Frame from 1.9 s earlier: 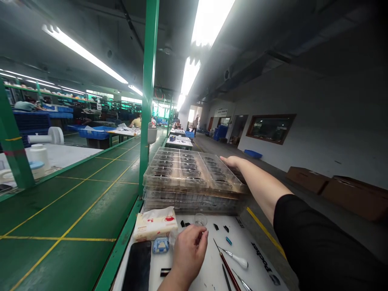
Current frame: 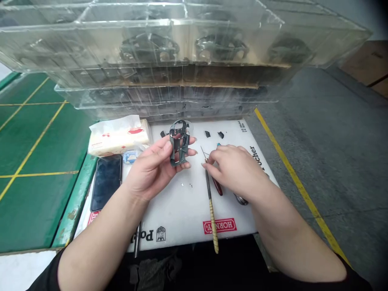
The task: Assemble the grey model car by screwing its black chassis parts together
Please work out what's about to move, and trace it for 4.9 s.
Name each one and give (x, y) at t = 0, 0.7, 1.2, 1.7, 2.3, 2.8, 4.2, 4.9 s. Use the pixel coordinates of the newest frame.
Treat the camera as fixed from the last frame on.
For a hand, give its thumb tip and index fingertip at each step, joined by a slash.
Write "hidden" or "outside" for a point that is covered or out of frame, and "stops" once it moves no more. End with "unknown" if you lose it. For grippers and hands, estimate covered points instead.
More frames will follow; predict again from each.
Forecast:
grey model car body: (179, 143) (172, 139) (175, 141) (172, 142) (173, 142) (172, 143) (178, 149) (178, 146)
flat file with dark red handle: (216, 184) (212, 148) (206, 142) (201, 148) (204, 150) (202, 153) (209, 152) (207, 152)
left hand: (176, 142)/(183, 138) (165, 134)/(177, 132) (169, 140)/(173, 138) (165, 138)/(170, 138) (167, 140)/(173, 132) (166, 142)/(172, 130) (170, 144)/(189, 136) (175, 147)/(184, 131)
right hand: (205, 163)/(212, 168) (208, 151)/(204, 150) (208, 147)/(196, 139) (204, 152)/(192, 144) (204, 153)/(193, 147) (203, 157)/(191, 151) (206, 152)/(195, 150) (206, 153)/(194, 150)

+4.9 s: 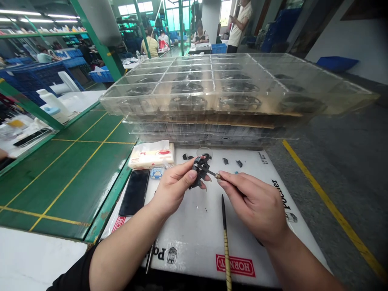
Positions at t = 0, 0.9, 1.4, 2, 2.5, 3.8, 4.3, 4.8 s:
grey model car body: (200, 171) (201, 175) (198, 178) (200, 174) (199, 173) (202, 180) (202, 178) (201, 175)
flat file with dark red handle: (225, 180) (226, 181) (225, 185) (225, 187) (225, 187) (230, 190) (228, 189) (226, 188)
left hand: (198, 171)/(205, 158) (195, 172)/(208, 162) (194, 175)/(210, 165) (197, 179)/(210, 160) (199, 177)/(211, 159) (202, 181)/(216, 168) (202, 179)/(215, 166) (202, 177)/(213, 163)
right hand: (223, 180)/(214, 176) (224, 183)/(215, 179) (227, 189)/(215, 181) (226, 188)/(215, 183) (225, 188)/(215, 182) (230, 190)/(220, 185) (227, 189)/(218, 184) (226, 188)/(217, 184)

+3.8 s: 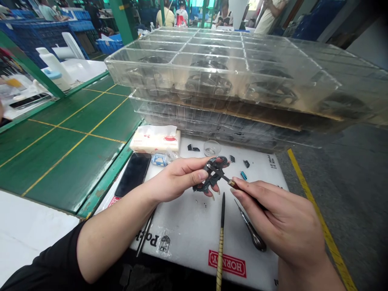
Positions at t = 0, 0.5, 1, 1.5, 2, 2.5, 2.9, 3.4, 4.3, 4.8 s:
grey model car body: (211, 174) (210, 172) (210, 169) (211, 167) (210, 165) (211, 163) (210, 163) (204, 158) (208, 161) (210, 163)
flat file with dark red handle: (239, 189) (237, 188) (235, 187) (236, 187) (235, 186) (234, 187) (233, 187) (232, 185) (227, 183) (230, 185)
left hand: (212, 176)/(228, 163) (212, 173)/(227, 161) (212, 171)/(225, 158) (213, 172)/(225, 154) (213, 170)/(224, 153) (214, 170)/(224, 152) (215, 169)/(223, 150) (205, 160)/(206, 143) (212, 178)/(202, 148) (209, 181)/(204, 153)
right hand: (238, 190)/(228, 183) (236, 188)/(226, 182) (235, 187)/(225, 181) (234, 186)/(226, 180) (233, 186)/(225, 180) (231, 186)/(224, 181) (231, 186)/(222, 181) (230, 185)/(222, 176) (227, 189)/(219, 172) (230, 192)/(222, 177)

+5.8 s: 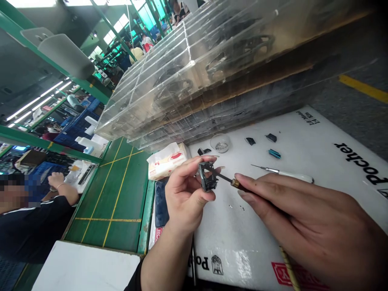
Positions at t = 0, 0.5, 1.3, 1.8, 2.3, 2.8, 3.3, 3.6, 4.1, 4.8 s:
grey model car body: (207, 176) (208, 175) (206, 178) (205, 179) (204, 180) (202, 183) (202, 186) stops
flat file with dark red handle: (244, 188) (245, 188) (244, 190) (243, 189) (242, 192) (240, 197) (241, 200) (241, 200) (242, 201) (240, 198)
left hand: (214, 202)/(198, 164) (217, 195)/(201, 162) (212, 201)/(200, 162) (214, 206)/(200, 165) (190, 215)/(196, 171) (194, 217)/(194, 174) (198, 235)/(194, 179) (185, 231)/(196, 179) (187, 233)/(195, 180) (209, 236)/(194, 181)
right hand: (252, 189)/(231, 180) (249, 187)/(227, 181) (248, 187)/(229, 182) (249, 189)/(227, 180) (247, 194)/(226, 182) (251, 203)/(228, 185) (250, 205)/(229, 188) (250, 206)/(230, 187) (250, 208)/(229, 188) (246, 202)/(226, 185)

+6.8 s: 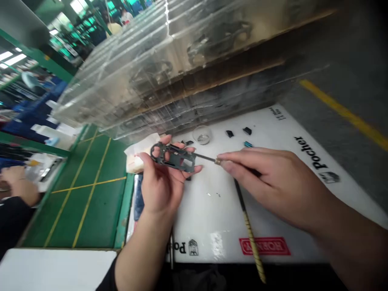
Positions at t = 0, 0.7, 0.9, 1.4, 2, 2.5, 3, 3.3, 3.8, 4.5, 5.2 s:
grey model car body: (173, 158) (191, 179) (196, 172) (204, 166) (209, 171) (209, 173) (210, 176) (211, 176) (213, 178) (203, 171) (201, 171)
flat file with dark red handle: (226, 164) (241, 166) (243, 170) (253, 185) (253, 185) hidden hidden hidden hidden hidden hidden
left hand: (142, 146)/(173, 141) (193, 152)/(202, 160) (196, 155)/(205, 154) (216, 184)/(204, 143) (220, 185)/(211, 149) (214, 178)/(210, 153) (219, 184)/(209, 156) (219, 185)/(209, 157) (219, 184)/(213, 158) (212, 175)/(199, 158) (206, 172)/(198, 160)
right hand: (228, 160)/(214, 161) (237, 164)/(236, 162) (223, 160)/(221, 157) (198, 155)/(219, 164) (210, 157)/(231, 167) (208, 166)/(225, 171) (209, 159)/(229, 173) (208, 161)/(232, 175) (209, 159)/(228, 176) (208, 170)/(225, 175) (207, 162)/(226, 178)

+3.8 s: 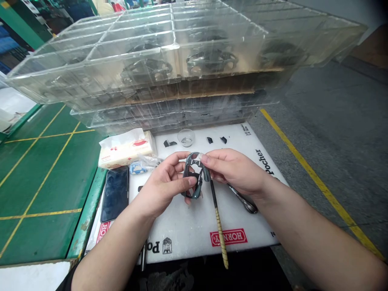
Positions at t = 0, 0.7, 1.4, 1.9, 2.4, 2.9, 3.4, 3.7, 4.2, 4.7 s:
grey model car body: (195, 175) (186, 167) (185, 167) (186, 171) (194, 172) (189, 163) (190, 165) (196, 162) (198, 169) (197, 170)
left hand: (200, 179)/(195, 157) (195, 171)/(184, 156) (190, 168)/(182, 158) (190, 171)/(186, 159) (201, 179)/(192, 156) (192, 167)/(182, 160) (193, 171)/(175, 170) (189, 163)/(183, 160) (193, 165)/(187, 160) (192, 163)/(189, 162)
right hand: (195, 156)/(207, 174) (193, 166)/(205, 173) (194, 157)/(206, 175) (188, 167)/(202, 177) (194, 156)/(198, 159) (197, 167)/(200, 170) (194, 168)/(200, 169) (203, 153)/(207, 159) (202, 147)/(207, 157) (201, 149)/(206, 157)

